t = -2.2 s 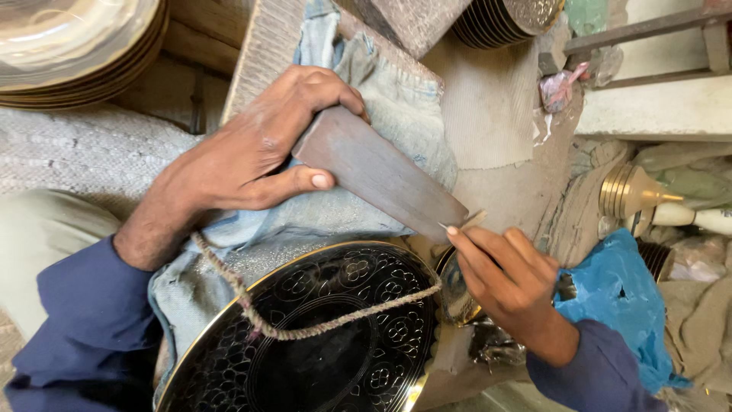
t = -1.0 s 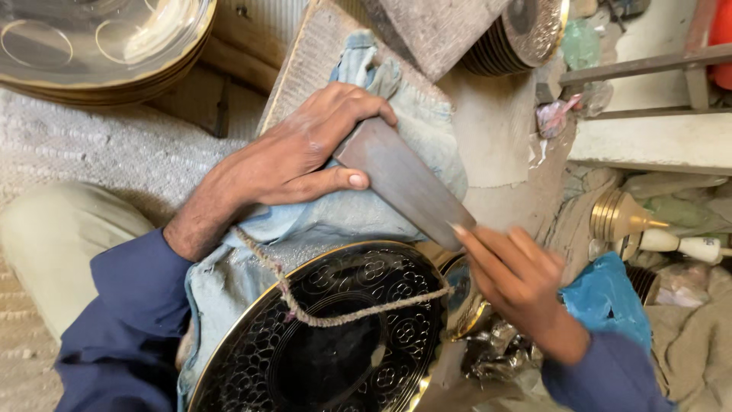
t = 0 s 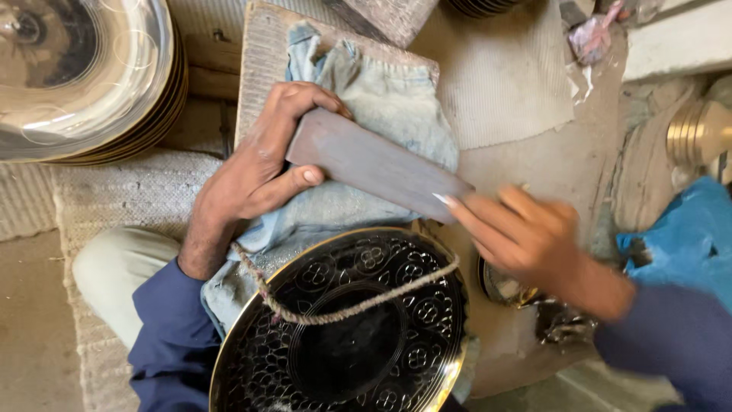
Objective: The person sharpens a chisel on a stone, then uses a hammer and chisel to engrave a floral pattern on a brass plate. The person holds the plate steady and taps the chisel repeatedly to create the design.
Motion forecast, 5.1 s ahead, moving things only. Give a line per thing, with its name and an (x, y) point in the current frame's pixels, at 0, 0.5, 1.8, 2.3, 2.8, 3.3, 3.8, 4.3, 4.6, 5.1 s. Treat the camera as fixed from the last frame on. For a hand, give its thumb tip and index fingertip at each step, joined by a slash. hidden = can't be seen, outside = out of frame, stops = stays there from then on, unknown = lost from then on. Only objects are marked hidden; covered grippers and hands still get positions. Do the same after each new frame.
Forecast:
small red-handled chisel: (451, 203) (402, 180) (392, 174) (362, 149) (375, 157) (418, 189) (448, 209) (448, 207) (411, 183) (444, 203)
gray sharpening stone: (375, 164) (357, 162) (355, 160) (348, 159) (352, 158) (358, 163) (364, 165) (363, 163) (359, 165) (365, 166)
right hand: (452, 210)/(433, 190) (429, 197)/(402, 174) (431, 196)/(404, 175) (405, 175)/(386, 157) (412, 178)/(391, 159) (437, 206)/(414, 182) (457, 216)/(431, 190) (452, 217)/(427, 192) (446, 217)/(415, 177) (458, 212)/(429, 185)

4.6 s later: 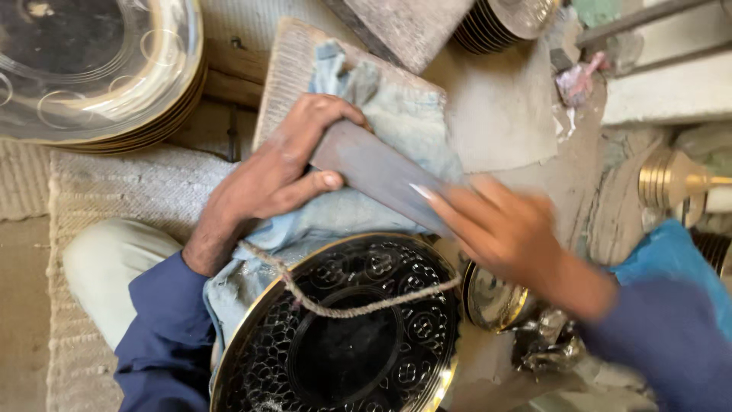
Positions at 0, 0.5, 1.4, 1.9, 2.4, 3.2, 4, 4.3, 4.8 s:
small red-handled chisel: (429, 195) (459, 215) (469, 220) (459, 211) (429, 184) (481, 225) (495, 225) (493, 221) (483, 220)
right hand: (459, 228)/(434, 189) (471, 225)/(446, 197) (474, 222)/(454, 201) (477, 220)/(453, 197) (451, 205)/(432, 183) (501, 233)/(464, 215) (492, 234)/(473, 216) (506, 232)/(473, 215) (494, 227)/(473, 215)

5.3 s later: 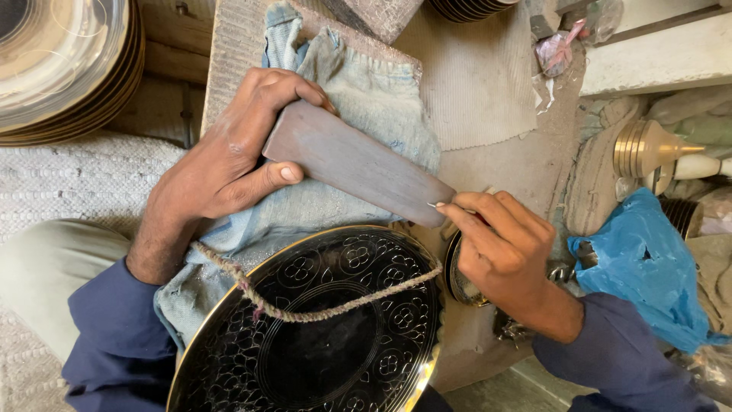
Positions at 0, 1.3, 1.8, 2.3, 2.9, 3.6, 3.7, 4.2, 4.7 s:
small red-handled chisel: (455, 209) (365, 143) (406, 168) (444, 204) (404, 162) (446, 195) (455, 201) (419, 174) (377, 136)
gray sharpening stone: (356, 161) (342, 154) (343, 155) (352, 157) (342, 155) (352, 156) (360, 158) (349, 160) (344, 152)
left hand: (298, 185)/(319, 102) (306, 174)/(322, 91) (299, 169)/(322, 92) (304, 169)/(320, 93) (302, 168)/(318, 84) stops
right hand: (474, 218)/(449, 206) (419, 182)/(389, 161) (443, 199)/(407, 164) (466, 205)/(423, 176) (434, 182)/(400, 159) (476, 216)/(438, 183) (473, 198)/(432, 178) (446, 193)/(411, 168) (425, 170)/(391, 143)

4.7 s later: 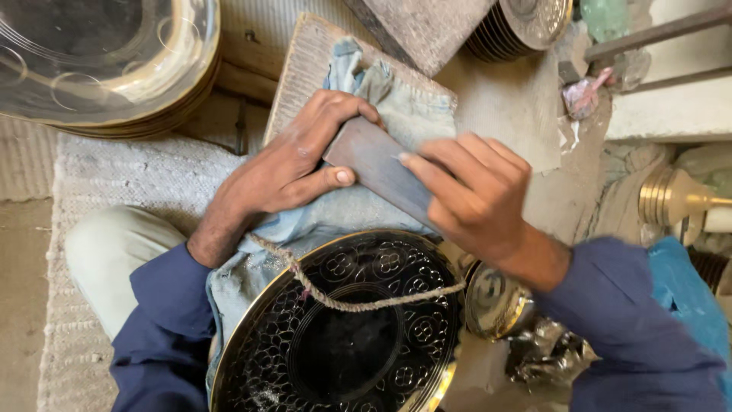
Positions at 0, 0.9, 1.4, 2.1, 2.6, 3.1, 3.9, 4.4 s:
small red-handled chisel: (413, 159) (407, 157) (407, 155) (465, 221) (438, 182) (408, 159) (442, 189) (409, 163)
right hand: (453, 192)/(426, 166) (451, 190)/(429, 169) (450, 199)/(427, 169) (485, 226)/(449, 202) (466, 210)/(438, 180) (450, 193)/(426, 167) (462, 215)/(435, 181) (445, 194)/(420, 170)

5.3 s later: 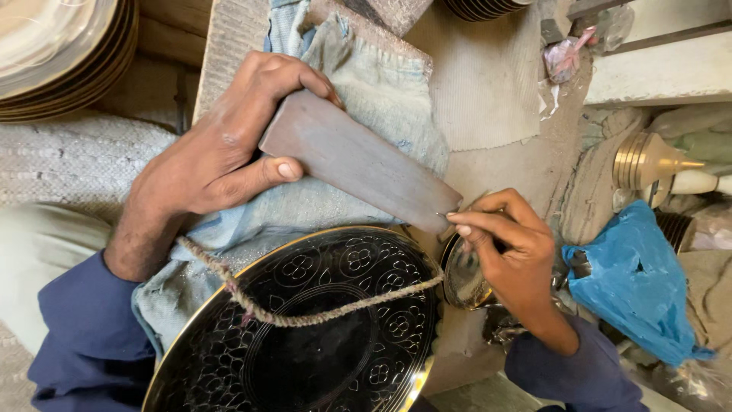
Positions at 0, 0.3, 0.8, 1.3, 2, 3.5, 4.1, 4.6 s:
small red-handled chisel: (461, 222) (468, 228) (470, 231) (481, 231) (485, 231) (434, 192) (391, 149) (422, 189)
gray sharpening stone: (357, 160) (359, 161) (361, 164) (362, 164) (361, 163) (352, 154) (342, 151) (352, 158)
left hand: (300, 182)/(324, 91) (303, 188)/(326, 92) (301, 189)/(327, 96) (303, 190)/(329, 95) (304, 189)/(330, 96) (301, 174)/(322, 88) (295, 166)/(322, 80) (301, 166)/(326, 84)
right hand: (463, 222)/(455, 213) (467, 227)/(459, 219) (468, 232)/(464, 222) (483, 242)/(461, 222) (487, 238)/(463, 219) (449, 219)/(430, 181) (426, 176)/(396, 149) (444, 218)/(422, 178)

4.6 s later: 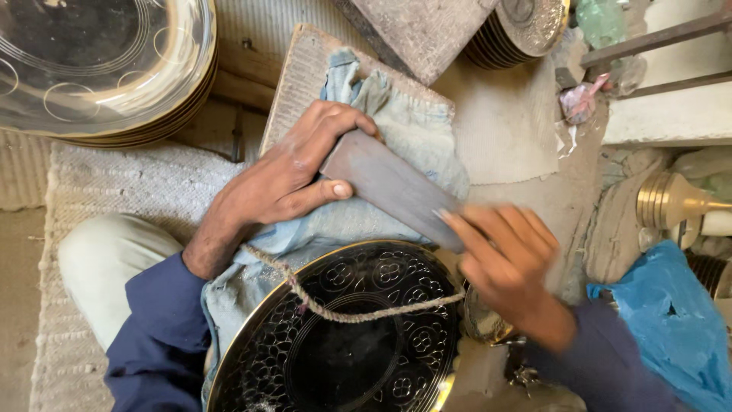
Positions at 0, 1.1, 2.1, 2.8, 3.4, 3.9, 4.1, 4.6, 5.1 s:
small red-handled chisel: (451, 216) (417, 177) (401, 161) (438, 204) (391, 157) (429, 196) (444, 207) (406, 174) (396, 156)
gray sharpening stone: (392, 188) (384, 177) (374, 172) (384, 182) (369, 175) (380, 181) (386, 181) (377, 176) (374, 173)
right hand: (470, 243)/(451, 207) (442, 210)/(426, 179) (430, 201)/(411, 168) (456, 220)/(432, 193) (426, 190)/(407, 163) (452, 221)/(433, 188) (465, 230)/(441, 199) (433, 203)/(414, 174) (434, 202)/(415, 169)

